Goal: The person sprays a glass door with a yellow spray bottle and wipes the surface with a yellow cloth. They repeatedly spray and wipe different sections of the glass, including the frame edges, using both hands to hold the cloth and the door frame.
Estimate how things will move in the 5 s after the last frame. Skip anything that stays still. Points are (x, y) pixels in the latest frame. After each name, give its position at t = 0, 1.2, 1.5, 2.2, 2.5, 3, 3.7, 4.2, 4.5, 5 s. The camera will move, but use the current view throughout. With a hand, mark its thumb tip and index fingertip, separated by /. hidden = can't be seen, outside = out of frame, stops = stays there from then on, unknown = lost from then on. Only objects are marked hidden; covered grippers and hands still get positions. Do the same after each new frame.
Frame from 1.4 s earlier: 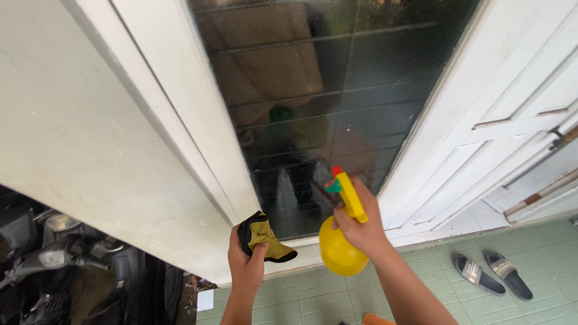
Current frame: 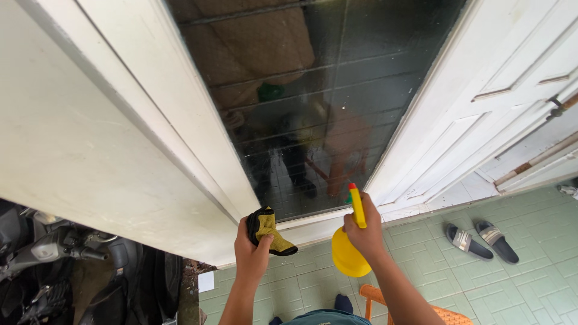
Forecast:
yellow spray bottle: (351, 244) (358, 252) (374, 250) (394, 270) (405, 296) (428, 322) outside (435, 311) (435, 310) (434, 320)
yellow cloth with black edging: (268, 231) (281, 236) (305, 232) (335, 250) (346, 268) (385, 301) (422, 317) (425, 315) (423, 318) (386, 321)
left hand: (268, 234)/(263, 221) (282, 239)/(276, 223) (307, 236)/(301, 218) (337, 254)/(331, 233) (346, 273)/(345, 255) (385, 304)/(387, 288) (427, 320)/(417, 303) (430, 322)/(416, 302) (428, 324)/(413, 304) (391, 317)/(379, 305)
right hand: (347, 218)/(350, 195) (355, 225)/(362, 206) (372, 227)/(382, 204) (393, 250)/(408, 234) (402, 274)/(432, 260) (434, 311)/(451, 300) (444, 321)/(449, 307) (443, 313)/(444, 298) (443, 312)/(444, 297) (437, 316)/(443, 300)

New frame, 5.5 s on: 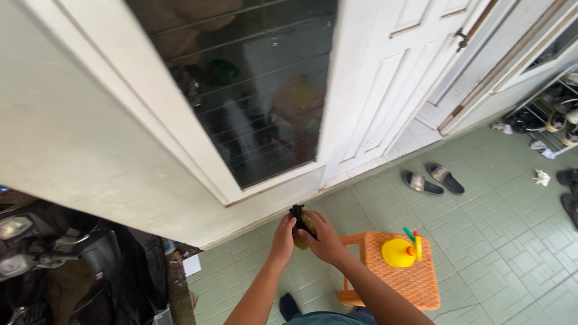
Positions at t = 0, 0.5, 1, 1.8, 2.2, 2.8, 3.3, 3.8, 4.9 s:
yellow cloth with black edging: (301, 226) (277, 228) (271, 201) (306, 158) (340, 56) (239, 107) (320, 54) (227, 95) (189, 22)
left hand: (293, 218)/(299, 212) (267, 229)/(253, 208) (255, 189)/(250, 185) (268, 118)/(264, 113) (165, 109)/(150, 98) (166, 115)/(145, 99) (163, 113)/(141, 97) (167, 116)/(148, 101) (162, 114)/(143, 99)
right hand: (302, 230)/(304, 213) (282, 205)/(275, 205) (279, 185)/(280, 183) (321, 149)/(308, 152) (332, 64)/(352, 44) (212, 123)/(217, 105) (304, 65)/(331, 40) (207, 112)/(197, 91) (172, 44)/(153, 12)

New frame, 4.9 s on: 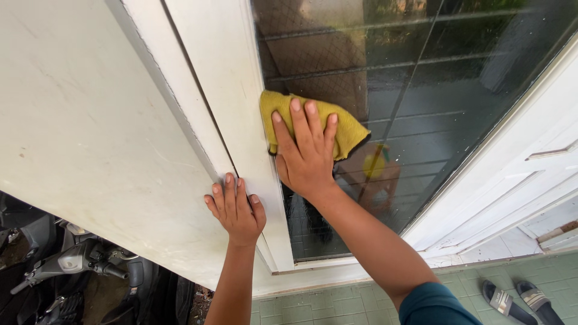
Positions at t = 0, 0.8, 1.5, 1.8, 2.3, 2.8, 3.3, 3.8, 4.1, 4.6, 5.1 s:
yellow cloth with black edging: (310, 125) (458, 140) (446, 141) (464, 146) (478, 121) (504, 96) (484, 114) (309, 139) (405, 123) (313, 108) (310, 115)
left hand: (250, 195)/(238, 179) (263, 174)/(244, 151) (264, 177)/(243, 154) (263, 177)/(240, 154) (258, 176)/(234, 153) (257, 176)/(234, 153) (256, 172)/(235, 149) (261, 175)/(244, 151) (260, 176)/(246, 152) stops
right hand: (285, 142)/(278, 114) (439, 133)/(485, 121) (417, 148)/(454, 128) (442, 153)/(466, 142) (461, 132)/(490, 106) (473, 101)/(520, 66) (458, 116)/(508, 87) (284, 150)/(303, 118) (377, 128)/(418, 99) (283, 120)/(301, 81) (278, 125)/(279, 105)

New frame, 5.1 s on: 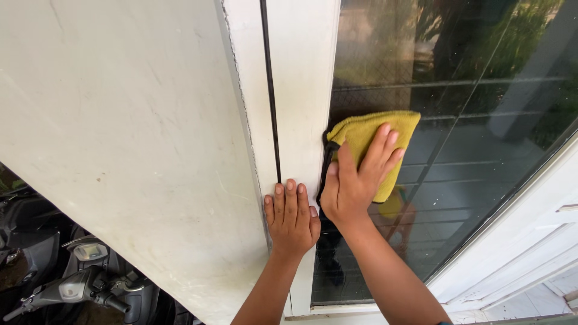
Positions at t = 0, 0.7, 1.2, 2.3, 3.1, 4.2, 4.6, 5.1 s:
yellow cloth with black edging: (371, 152) (369, 155) (380, 97) (463, 101) (549, 137) outside outside (573, 107)
left hand: (307, 207)/(299, 184) (306, 208)/(298, 184) (301, 191)/(302, 165) (312, 135)/(298, 97) (300, 134)/(279, 94) (295, 134)/(275, 95) stops
right hand: (339, 158)/(341, 140) (331, 164)/(338, 141) (336, 108)/(340, 71) (418, 112)/(428, 77) (504, 142)/(519, 110) (553, 89)/outside (546, 94)/outside (525, 117)/(559, 75)

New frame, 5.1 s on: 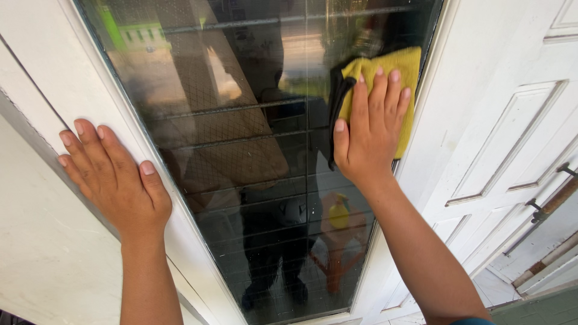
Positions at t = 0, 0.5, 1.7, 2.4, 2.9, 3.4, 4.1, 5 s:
yellow cloth with black edging: (377, 103) (385, 106) (379, 78) (371, 149) (390, 68) (349, 54) (179, 93) (194, 136)
left hand: (141, 159)/(104, 126) (142, 159)/(105, 126) (143, 162)/(107, 129) (143, 164)/(104, 131) (146, 167)/(106, 134) (142, 169)/(108, 135) (146, 173)/(120, 140) (144, 177)/(122, 144)
right hand: (344, 117)/(362, 77) (350, 116)/(373, 78) (347, 89)/(391, 51) (337, 159)/(362, 126) (351, 91)/(380, 40) (306, 83)/(331, 23) (153, 117)/(141, 66) (165, 158)/(162, 121)

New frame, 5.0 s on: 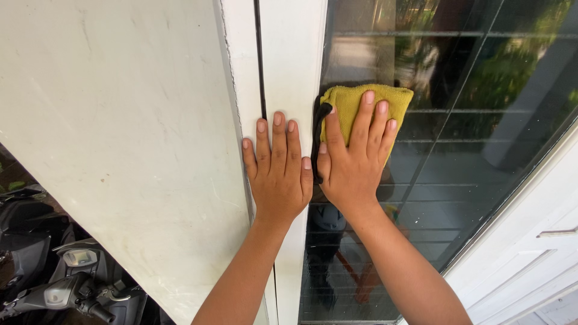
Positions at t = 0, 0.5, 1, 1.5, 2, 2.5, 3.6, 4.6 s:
yellow cloth with black edging: (361, 125) (373, 92) (347, 189) (354, 163) (351, 177) (337, 234) (445, 238) (491, 181)
left hand: (302, 155)/(291, 121) (302, 156)/(290, 122) (302, 202)/(291, 175) (299, 204)/(289, 179) (298, 206)/(289, 182) (305, 234)/(298, 215) (296, 238)/(288, 220) (286, 238)/(281, 219)
right hand: (325, 140)/(332, 107) (335, 111)/(342, 69) (320, 205)/(328, 181) (325, 180)/(333, 149) (320, 190)/(330, 164) (315, 248)/(323, 230) (422, 247)/(440, 229) (456, 197)/(477, 169)

